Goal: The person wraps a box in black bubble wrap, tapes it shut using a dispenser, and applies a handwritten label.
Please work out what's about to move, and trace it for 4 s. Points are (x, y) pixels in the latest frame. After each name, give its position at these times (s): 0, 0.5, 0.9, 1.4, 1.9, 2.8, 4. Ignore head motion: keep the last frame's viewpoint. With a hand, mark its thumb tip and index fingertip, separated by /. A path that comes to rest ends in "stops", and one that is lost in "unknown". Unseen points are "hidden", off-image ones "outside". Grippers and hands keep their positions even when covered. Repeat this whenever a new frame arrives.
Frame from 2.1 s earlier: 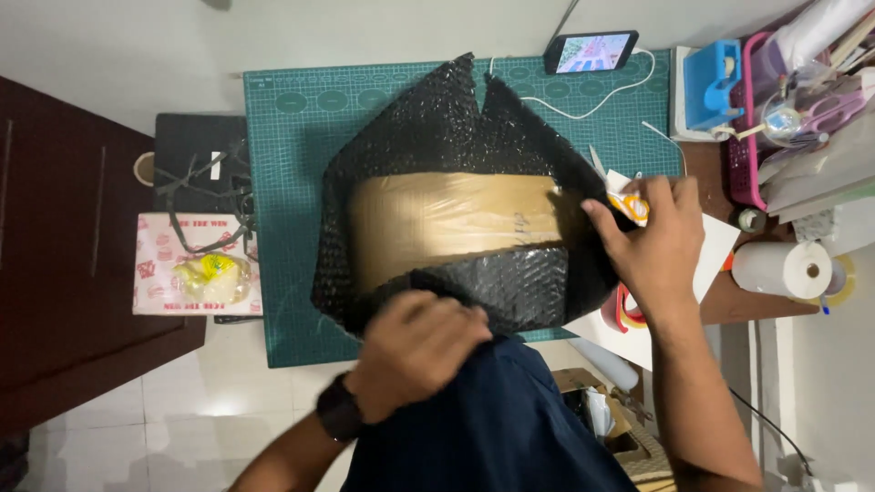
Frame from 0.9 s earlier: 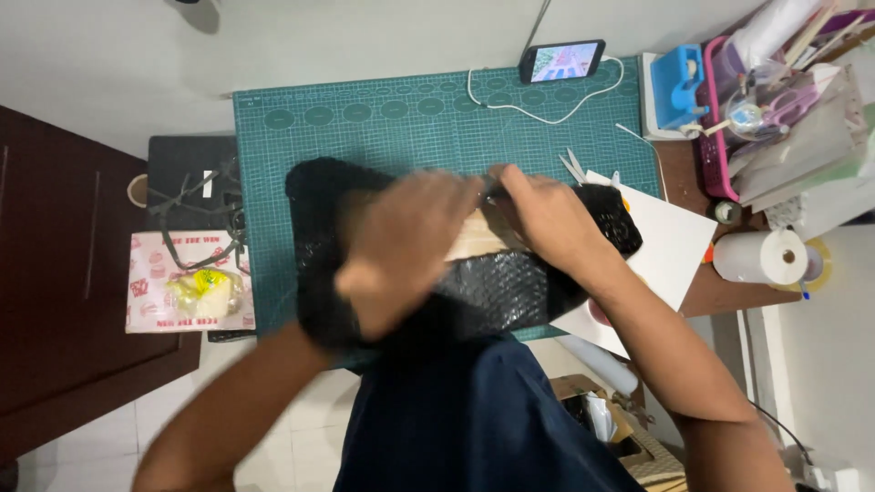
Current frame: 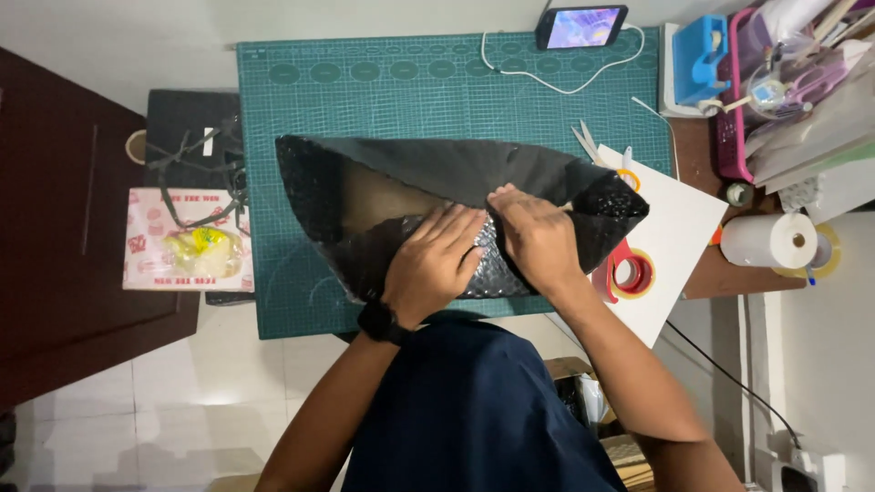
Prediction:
black bubble wrap: (458, 219) (455, 214) (446, 203) (449, 212) (452, 212) (425, 205) (446, 213)
red tape dispenser: (625, 271) (625, 271) (625, 271) (625, 271) (630, 262) (561, 131) (505, 362)
left hand: (484, 248)/(487, 216) (478, 229)/(477, 202) (479, 224)/(469, 199) (473, 217)/(471, 203) (467, 215)/(473, 201) (461, 200)/(469, 197) (464, 205)/(470, 201)
right hand: (501, 206)/(490, 203) (502, 202)/(487, 197) (491, 224)/(482, 196) (526, 222)/(515, 195) (601, 260)/(631, 254) (578, 161)/(585, 99) (484, 401)/(511, 356)

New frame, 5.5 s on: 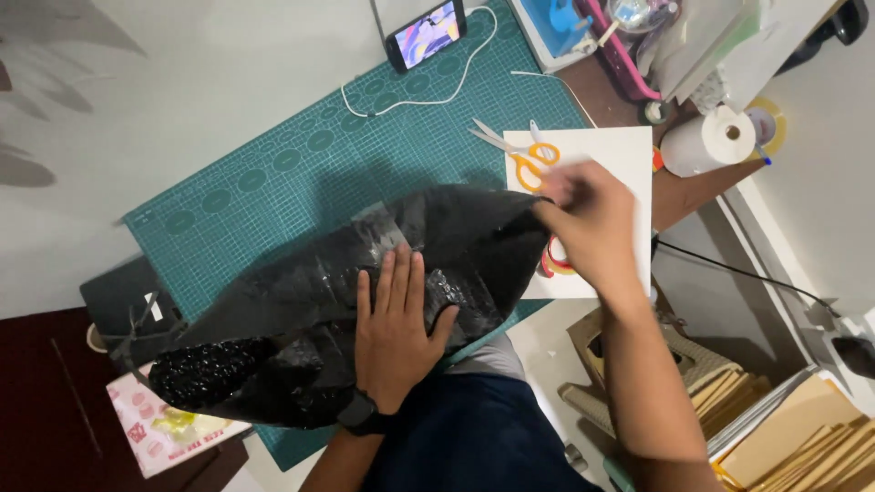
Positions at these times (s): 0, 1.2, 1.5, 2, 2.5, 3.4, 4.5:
black bubble wrap: (369, 301) (357, 298) (331, 308) (335, 301) (333, 304) (329, 299) (319, 332)
red tape dispenser: (555, 257) (555, 257) (555, 257) (555, 257) (555, 257) (554, 231) (355, 255)
left hand: (459, 304)/(420, 251) (485, 273)/(478, 244) (470, 284)/(467, 260) (429, 276)/(434, 247) (446, 312)/(440, 277) (428, 335)/(427, 273) (402, 329)/(411, 282)
right hand: (554, 201)/(546, 173) (508, 224)/(523, 200) (474, 244)/(471, 217) (428, 285)/(424, 250) (357, 229)/(360, 223) (532, 261)/(556, 224) (358, 213)/(376, 200)

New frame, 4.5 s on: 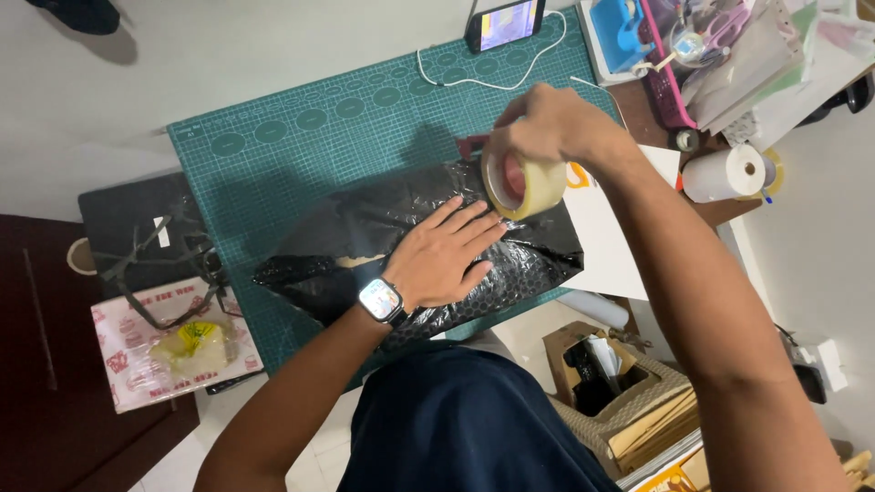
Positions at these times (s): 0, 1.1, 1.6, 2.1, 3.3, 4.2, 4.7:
black bubble wrap: (424, 250) (445, 258) (454, 253) (468, 266) (468, 238) (421, 252) (434, 247)
red tape dispenser: (517, 167) (569, 356) (567, 366) (587, 366) (582, 360) (579, 343) (585, 369)
left hand: (493, 265)/(506, 224) (511, 277)/(515, 248) (551, 245)/(558, 199) (563, 313)/(592, 259) (577, 288)/(569, 288) (506, 157)/(495, 123) (558, 169)/(544, 137)
right hand: (504, 139)/(499, 139) (565, 394)/(572, 346) (563, 412)/(575, 363) (580, 368)/(568, 342) (576, 395)/(600, 367) (571, 383)/(586, 343) (587, 408)/(595, 366)

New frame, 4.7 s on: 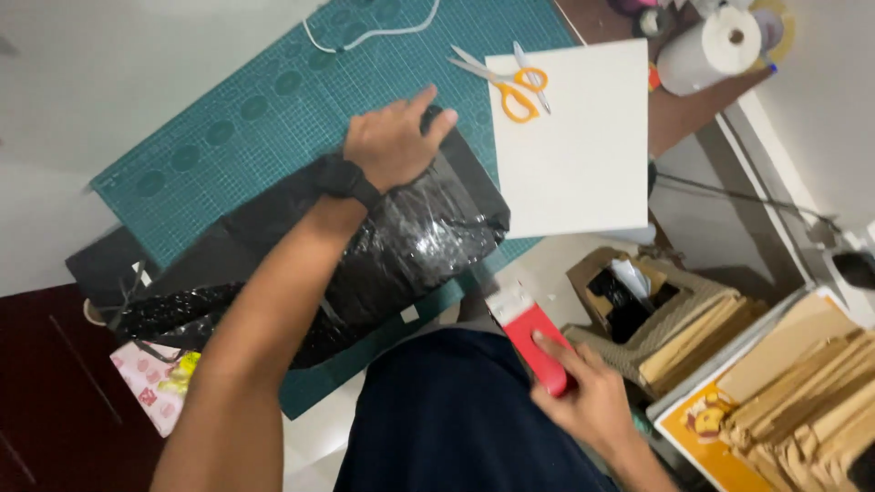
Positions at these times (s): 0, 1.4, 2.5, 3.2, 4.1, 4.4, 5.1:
black bubble wrap: (342, 246) (326, 239) (350, 252) (339, 239) (349, 252) (332, 246) (307, 254)
red tape dispenser: (530, 338) (529, 315) (528, 290) (560, 310) (556, 172) stops
left hand: (450, 122)/(430, 86) (498, 255)/(501, 261) (459, 109)/(460, 102) (479, 130)/(469, 116) (228, 221)/(236, 222) (214, 336)/(238, 324) (355, 411)/(297, 356)
right hand: (537, 379)/(537, 333) (528, 353)/(546, 320) (535, 328)/(540, 284) (558, 287)/(542, 289) (491, 256)/(488, 261) (458, 168)/(441, 150) (420, 333)/(415, 325)

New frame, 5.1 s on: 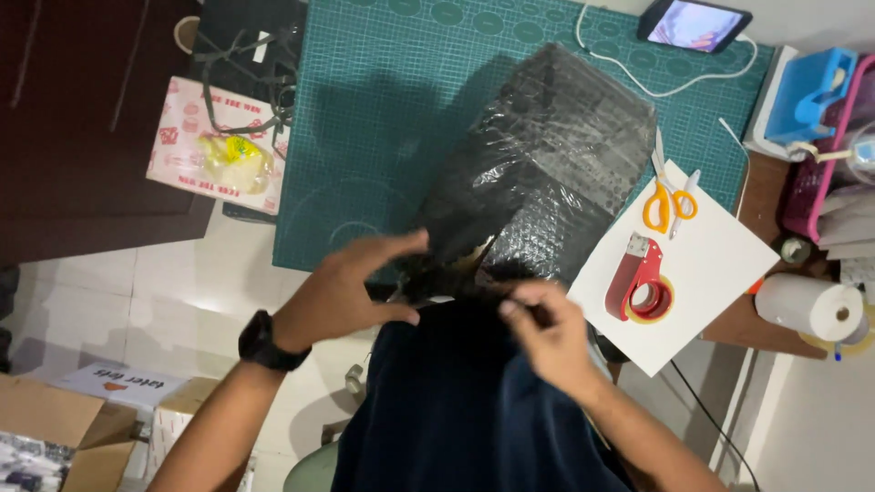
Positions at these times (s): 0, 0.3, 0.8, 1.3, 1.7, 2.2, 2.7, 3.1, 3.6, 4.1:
black bubble wrap: (526, 178) (537, 181) (558, 165) (562, 165) (552, 168) (559, 176) (559, 180) (556, 177) (533, 180) (502, 198)
red tape dispenser: (640, 283) (640, 283) (640, 283) (640, 283) (640, 283) (640, 283) (640, 283) (645, 279) (739, 218) (463, 155)
left hand: (420, 318)/(428, 237) (446, 228)/(445, 214) (474, 185)/(462, 184) (466, 177)/(458, 167) (458, 164)/(454, 149) (470, 169)/(462, 162) (524, 255)/(485, 184) (525, 256)/(475, 190) (517, 255)/(464, 192) (511, 249)/(456, 198)
right hand: (503, 308)/(506, 299) (522, 281)/(542, 249) (549, 234)/(559, 229) (552, 226)/(561, 224) (530, 223)/(537, 215) (546, 229)/(546, 221) (614, 268)/(617, 253) (618, 290)/(642, 287) (740, 270)/(771, 233) (398, 145)/(412, 157)

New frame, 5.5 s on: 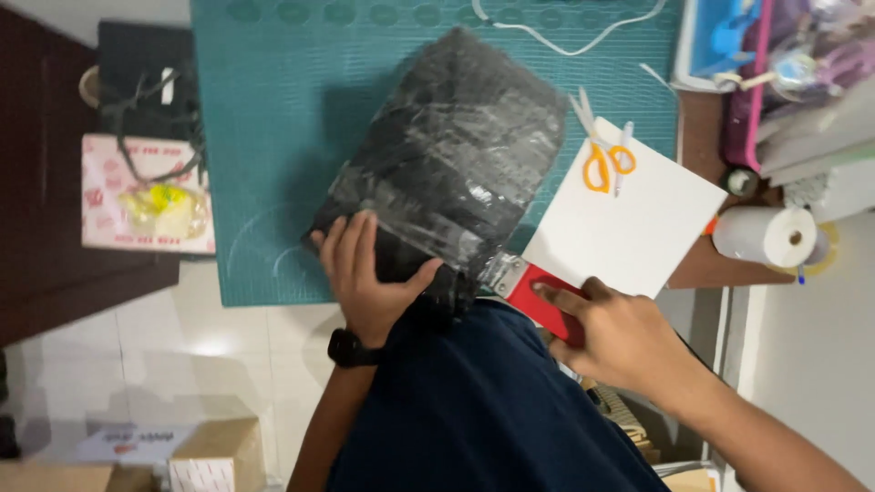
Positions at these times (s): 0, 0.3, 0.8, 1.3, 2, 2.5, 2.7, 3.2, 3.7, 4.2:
black bubble wrap: (437, 175) (461, 171) (443, 168) (443, 168) (439, 174) stops
red tape dispenser: (540, 297) (548, 294) (545, 327) (468, 335) (510, 324) (548, 318) (562, 324) (469, 362) (471, 355) (505, 342)
left hand: (440, 263)/(368, 218) (455, 259)/(428, 214) (473, 302)/(458, 239) (400, 281)/(404, 286) (339, 187)/(307, 153) (361, 211)/(334, 156) (364, 254)/(341, 201) (405, 327)/(424, 312) (305, 256)/(325, 261) (319, 198)/(309, 178)
right hand: (559, 344)/(546, 294) (561, 331)/(554, 301) (574, 371)/(559, 330) (493, 384)/(474, 341) (519, 369)/(511, 323) (544, 341)/(552, 316) (570, 374)/(562, 313) (490, 414)/(476, 373) (488, 405)/(480, 367) (517, 394)/(509, 339)

